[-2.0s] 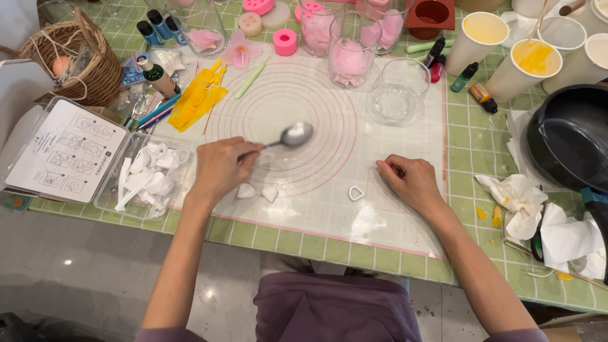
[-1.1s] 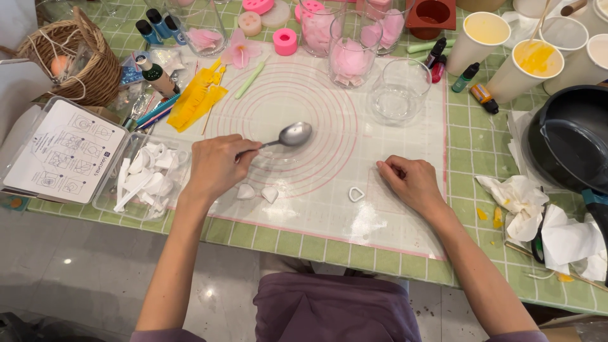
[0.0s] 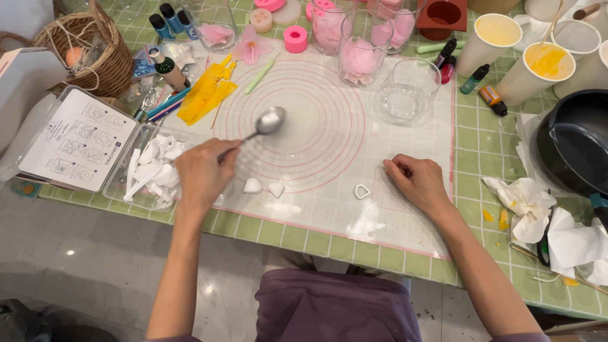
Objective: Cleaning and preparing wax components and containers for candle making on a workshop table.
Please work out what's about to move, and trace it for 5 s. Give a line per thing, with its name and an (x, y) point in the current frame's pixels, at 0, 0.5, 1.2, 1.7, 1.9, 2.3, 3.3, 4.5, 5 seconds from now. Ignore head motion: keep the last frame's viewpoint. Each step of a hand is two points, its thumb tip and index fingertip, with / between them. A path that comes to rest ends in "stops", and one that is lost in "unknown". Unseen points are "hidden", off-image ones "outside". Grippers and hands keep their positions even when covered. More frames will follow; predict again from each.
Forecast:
metal spoon: (259, 130) (251, 125) (274, 103) (292, 99) (305, 101) (319, 126) (269, 162) (554, 125) (577, 154)
left hand: (236, 150)/(237, 144) (228, 141)/(231, 136) (255, 116)/(258, 110) (274, 110)/(278, 104) (287, 110)/(291, 104) (297, 136)/(300, 132) (245, 178)/(246, 172) (517, 129)/(520, 120) (557, 161)/(569, 126)
right hand: (387, 164)/(391, 170) (387, 165)/(392, 170) (387, 164)/(392, 170) (387, 164)/(392, 170) (387, 164)/(392, 170) (387, 164)/(392, 170) (385, 164)/(390, 170) (397, 160)/(399, 161) (399, 148)/(407, 162)

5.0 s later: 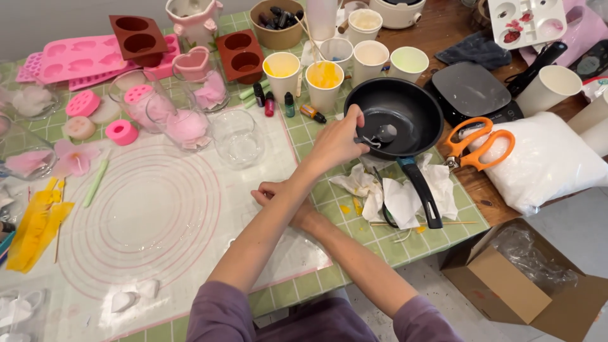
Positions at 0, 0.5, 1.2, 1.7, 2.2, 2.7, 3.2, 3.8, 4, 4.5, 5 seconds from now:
metal spoon: (376, 138) (370, 126) (373, 132) (377, 133) stops
paper cup with pale green wax: (408, 65) (408, 65) (408, 65) (408, 65) (408, 65) (411, 63) (420, 39) (298, 191) (293, 195) (292, 191) (295, 183)
small pale green wax piece: hidden hidden hidden hidden hidden hidden hidden (300, 191) (300, 191) (300, 191) (296, 136)
left hand: (367, 149)/(358, 122) (363, 125)/(355, 107) (367, 133)/(359, 113) (371, 148)/(358, 128) (276, 150)/(270, 141) (238, 144)/(236, 139) (293, 83)/(295, 85) (301, 166)/(300, 162) (295, 169)/(295, 166) (286, 186)/(286, 181) (290, 184)/(289, 177)
right hand: (254, 193)/(269, 200) (348, 185)/(349, 181) (392, 141)/(393, 140) (384, 180)/(386, 173) (450, 61)/(451, 69) (431, 63)/(431, 65) (459, 30)/(454, 33) (314, 171)/(316, 163) (310, 174)/(311, 167) (313, 172)/(314, 165) (312, 165)/(315, 162)

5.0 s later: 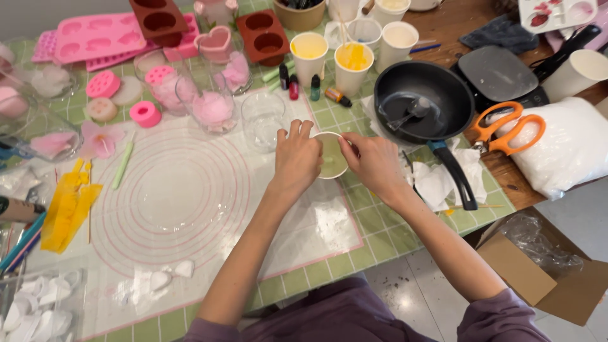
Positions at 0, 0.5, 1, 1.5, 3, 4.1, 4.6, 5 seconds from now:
paper cup with pale green wax: (330, 156) (330, 130) stops
small glass pot with wooden handle: outside outside outside outside (340, 48) (306, 170) stops
small pale green wax piece: (327, 109) (326, 44) (303, 17) (299, 22) (296, 55) (310, 161) (304, 131) (304, 131)
left hand: (317, 161)/(316, 154) (316, 48)/(317, 49) (295, 17)/(293, 16) (288, 18)/(286, 19) (287, 60)/(286, 58) (303, 166)/(300, 162) (315, 137)/(299, 138) (314, 123)/(300, 118)
right hand: (342, 141)/(344, 138) (399, 22)/(403, 21) (378, 3)/(378, 1) (380, 28)/(381, 22) (388, 75)/(382, 64) (338, 195)/(334, 189) stops

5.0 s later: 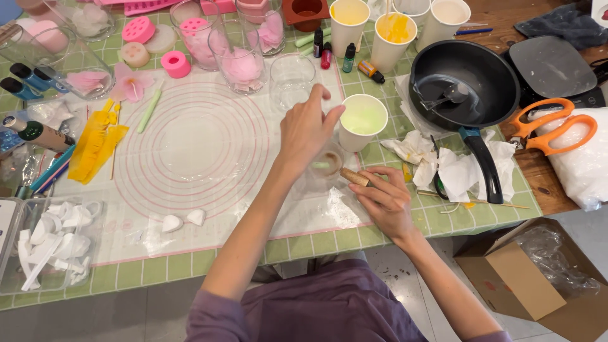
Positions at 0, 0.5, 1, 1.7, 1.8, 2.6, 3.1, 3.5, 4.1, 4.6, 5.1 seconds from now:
paper cup with pale green wax: (362, 121) (358, 85) (330, 130) (340, 181) (342, 176) (335, 178) (346, 179) (347, 168) (360, 157) stops
small glass pot with wooden handle: (327, 162) (337, 148) (337, 132) (337, 110) stops
crumpled white tissue: (463, 173) (463, 173) (463, 173) (463, 173) (463, 173) (463, 173) (463, 173) (463, 173) (479, 152) (478, 153) (481, 146)
left hand: (345, 110)/(330, 103) (334, 76)/(335, 76) (307, 117)/(308, 117) (345, 149)/(339, 148) (348, 148)/(345, 147) (336, 141)/(336, 145) (346, 148)/(346, 156) (350, 139)/(347, 145) (442, 185)/(450, 170) (440, 169)/(441, 147) (431, 163)/(430, 142)
right hand: (357, 192)/(353, 184) (363, 179)/(360, 171) (361, 137)/(360, 127) (350, 153)/(350, 148) (352, 152)/(351, 145) (344, 156)/(346, 153) (379, 158)/(379, 149) (458, 197)/(448, 189) (455, 180)/(471, 153) (461, 180)/(457, 173) (464, 175)/(462, 166)

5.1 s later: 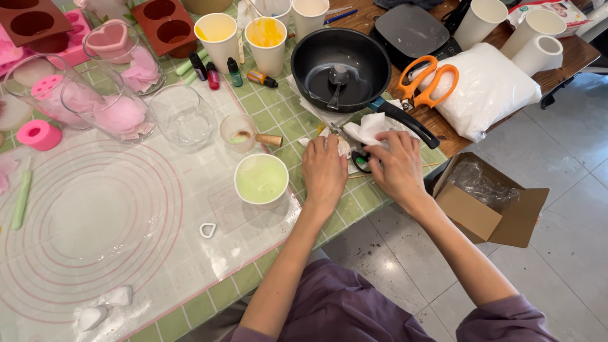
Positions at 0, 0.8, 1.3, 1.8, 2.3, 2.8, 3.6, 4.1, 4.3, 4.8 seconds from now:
paper cup with pale green wax: (262, 181) (262, 181) (262, 181) (251, 193) (230, 196) (238, 195) (236, 198) (233, 200) (235, 198) (227, 194)
black-handled scissors: (355, 153) (368, 133) (398, 136) (308, 183) (267, 213) (270, 211) (276, 221) (277, 216) (274, 219) (305, 195)
crumpled white tissue: (376, 130) (378, 144) stops
left hand: (342, 158)/(334, 140) (345, 156)/(331, 140) (267, 159)/(252, 146) (228, 195)/(231, 186) (229, 209)/(219, 194) (251, 221)/(245, 202) (247, 227)/(250, 207) (251, 224)/(242, 212) (246, 217)/(238, 199) (219, 176)/(215, 173)
right hand: (373, 160)/(368, 152) (376, 140)/(370, 156) (394, 159)/(385, 160) (312, 204)/(308, 210) (273, 211)/(281, 245) (280, 204)/(288, 247) (275, 232)/(294, 246) (275, 222)/(298, 233) (272, 219)/(297, 236) (310, 213)/(321, 190)

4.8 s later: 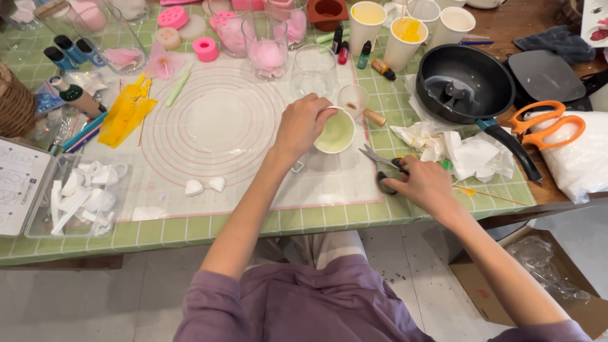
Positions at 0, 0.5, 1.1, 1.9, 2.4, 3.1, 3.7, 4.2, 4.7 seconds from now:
paper cup with pale green wax: (333, 130) (346, 138) (336, 149) (357, 143) (358, 145) (362, 150) (370, 153) (369, 159) (367, 162)
black-handled scissors: (389, 165) (382, 153) (382, 153) (382, 153) (382, 153) (382, 153) (382, 153) hidden hidden
left hand: (333, 112)/(330, 110) (339, 117)/(337, 119) (328, 115)/(328, 119) (349, 109)/(348, 116) (340, 100)/(346, 111) (372, 102)/(379, 98) (368, 115)/(362, 91) (364, 125)/(358, 101) (361, 126)/(352, 104)
right hand: (387, 182)/(404, 169) (355, 128)/(360, 113) (349, 130)/(349, 129) (381, 118)/(373, 111) (379, 126)/(373, 118) (383, 140)/(373, 137) (393, 133)/(380, 134) (387, 135)/(373, 137) (383, 136)/(369, 140)

